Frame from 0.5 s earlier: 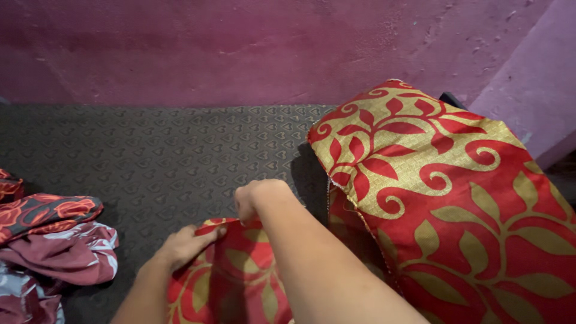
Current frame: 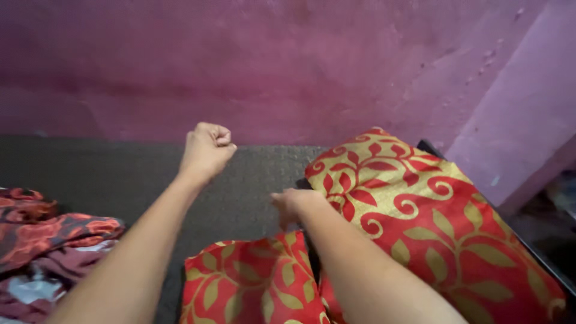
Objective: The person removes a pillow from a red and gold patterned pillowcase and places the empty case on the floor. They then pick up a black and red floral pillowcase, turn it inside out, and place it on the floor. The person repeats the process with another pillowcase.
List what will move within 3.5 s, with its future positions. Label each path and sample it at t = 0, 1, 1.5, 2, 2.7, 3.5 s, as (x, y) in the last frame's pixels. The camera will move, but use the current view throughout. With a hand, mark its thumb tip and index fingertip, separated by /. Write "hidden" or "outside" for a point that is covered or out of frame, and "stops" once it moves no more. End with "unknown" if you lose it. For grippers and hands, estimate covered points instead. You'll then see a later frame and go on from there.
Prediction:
red and gold leaf-patterned pillow: (250, 286) (245, 292) (241, 300) (242, 281) (219, 212) (193, 192)
left hand: (226, 151)/(213, 154) (212, 244)/(217, 220) (226, 257)/(228, 255) (224, 246)/(224, 231) (206, 138)/(200, 126) (137, 76)/(117, 77)
right hand: (287, 234)/(274, 202) (277, 237)/(272, 228) (254, 251)/(255, 242) (279, 245)/(276, 215) (267, 161)/(308, 155) (262, 92)/(256, 97)

